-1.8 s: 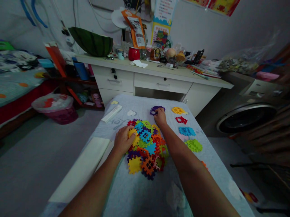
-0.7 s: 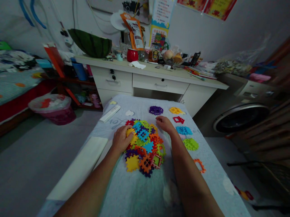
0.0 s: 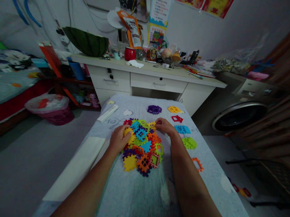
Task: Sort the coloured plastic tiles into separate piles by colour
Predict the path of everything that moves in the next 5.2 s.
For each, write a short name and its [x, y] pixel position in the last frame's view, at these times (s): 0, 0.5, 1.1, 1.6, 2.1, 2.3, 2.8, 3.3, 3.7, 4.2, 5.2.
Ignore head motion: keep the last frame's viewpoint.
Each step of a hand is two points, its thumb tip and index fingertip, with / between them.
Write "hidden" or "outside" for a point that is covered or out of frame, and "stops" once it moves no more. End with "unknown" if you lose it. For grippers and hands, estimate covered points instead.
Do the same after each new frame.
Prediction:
small yellow tile: [152, 126] [160, 113] [174, 109] [172, 108] [174, 109] [174, 109] [174, 109] [174, 109] [174, 109] hidden hidden
green window tile: hidden hidden hidden hidden hidden [148, 127] [151, 126] [156, 125] [155, 127] [180, 131] [187, 142]
left hand: [129, 132]/[130, 127] [129, 132]/[130, 127] [130, 132]/[130, 127] [130, 132]/[130, 127] [129, 131]/[130, 126] [129, 131]/[130, 127] [129, 131]/[130, 127] [129, 131]/[129, 126] [129, 131]/[130, 127] [129, 130]/[130, 127] [134, 136]/[133, 128]
right hand: [156, 127]/[156, 124] [163, 114]/[165, 112] [176, 109]/[179, 107] [175, 109]/[177, 106] [153, 127]/[152, 125] [151, 131]/[149, 127] [154, 126]/[152, 125] [161, 127]/[157, 124] [158, 131]/[155, 124] [180, 135]/[178, 128] [157, 139]/[155, 132]

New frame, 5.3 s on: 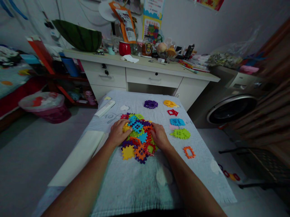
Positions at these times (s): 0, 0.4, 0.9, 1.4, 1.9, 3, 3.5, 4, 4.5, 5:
orange frame tile: [148, 129] [148, 129] [155, 128] [169, 131] [192, 150] [193, 153] stops
green arch frame tile: [155, 139] [155, 139] [155, 139] [155, 139] [155, 139] [155, 139] [158, 138] [177, 132] [188, 132] [187, 134]
left hand: [130, 129]/[130, 122] [129, 127]/[129, 121] [130, 129]/[132, 123] [134, 153]/[129, 132] [135, 153]/[132, 135] [135, 154]/[131, 134] [137, 156]/[138, 137] [138, 157]/[137, 136] [136, 154]/[136, 136] [136, 153]/[135, 137]
right hand: [152, 130]/[149, 124] [153, 130]/[151, 127] [160, 128]/[159, 125] [173, 129]/[172, 127] [197, 148]/[196, 147] [172, 147]/[172, 141] [161, 142]/[159, 134] [182, 132]/[181, 131] [194, 131]/[193, 132] [195, 134]/[193, 133]

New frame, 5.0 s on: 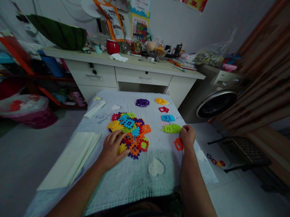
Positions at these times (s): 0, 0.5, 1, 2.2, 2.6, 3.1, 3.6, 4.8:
orange window tile: [145, 129] [145, 129] [146, 129] [176, 145] stops
orange triangle tile: hidden hidden hidden [145, 130] [145, 130] [145, 130] [158, 128] [170, 141]
right hand: [183, 128]/[182, 127] [151, 133]/[148, 125] [150, 131]/[149, 130] [178, 141]/[176, 140] [157, 135]/[156, 133] [151, 134]/[148, 132] [163, 132]/[161, 130] [148, 150]/[148, 141]

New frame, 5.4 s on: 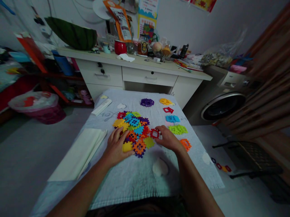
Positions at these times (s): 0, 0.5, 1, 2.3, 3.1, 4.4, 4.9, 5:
red square frame tile: [155, 134] [169, 110] [168, 110] [167, 110] hidden hidden hidden hidden
small red tile: hidden [146, 130] [146, 130] [146, 129] [166, 109] stops
orange triangle tile: hidden hidden hidden hidden [146, 129] [145, 130] [161, 129] [166, 131]
left hand: [132, 150]/[129, 132] [132, 147]/[129, 132] [131, 144]/[129, 131] [130, 141]/[128, 131] [128, 137]/[126, 128] stops
right hand: [157, 139]/[155, 131] [170, 112]/[172, 110] [172, 111]/[173, 111] [146, 135]/[145, 128] [166, 112]/[168, 110] [147, 124]/[144, 123] [168, 130]/[163, 128] [173, 132]/[168, 130]

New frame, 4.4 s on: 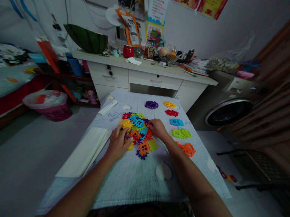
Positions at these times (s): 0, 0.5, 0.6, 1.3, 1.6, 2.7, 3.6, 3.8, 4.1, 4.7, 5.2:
orange triangle tile: [150, 131] [166, 132] [170, 135] [180, 147] [180, 147] hidden hidden hidden hidden hidden hidden
purple square tile: hidden [155, 123] [155, 123] [155, 123] [155, 123] [155, 118] [149, 106] stops
purple square tile: hidden [151, 125] [151, 125] [151, 125] [151, 125] [151, 125] [151, 125] [151, 125] [151, 125] [151, 115] [154, 108]
right hand: [151, 126]/[148, 125] [172, 133]/[168, 131] [177, 135]/[173, 133] [188, 147]/[181, 145] [188, 146]/[182, 146] [158, 119]/[155, 119] [152, 110]/[152, 106] [151, 116]/[150, 114] [156, 129]/[150, 124] [154, 116]/[152, 117] [155, 109]/[156, 106]

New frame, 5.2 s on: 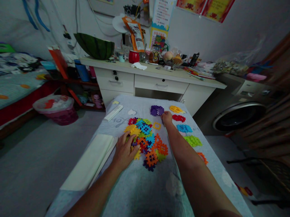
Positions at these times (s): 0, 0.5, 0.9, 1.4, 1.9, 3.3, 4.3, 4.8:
yellow frame tile: [157, 126] [157, 126] [156, 126] [171, 112] [177, 110] stops
orange openwork tile: [158, 139] [158, 139] [158, 139] [158, 139] [158, 139] [157, 138] [186, 155] [187, 160]
right hand: [161, 114]/[162, 111] [162, 117]/[161, 114] [159, 130]/[157, 126] [173, 112]/[173, 113] [182, 109]/[182, 108] [160, 138]/[156, 135] [189, 149]/[187, 149] [188, 152]/[185, 153]

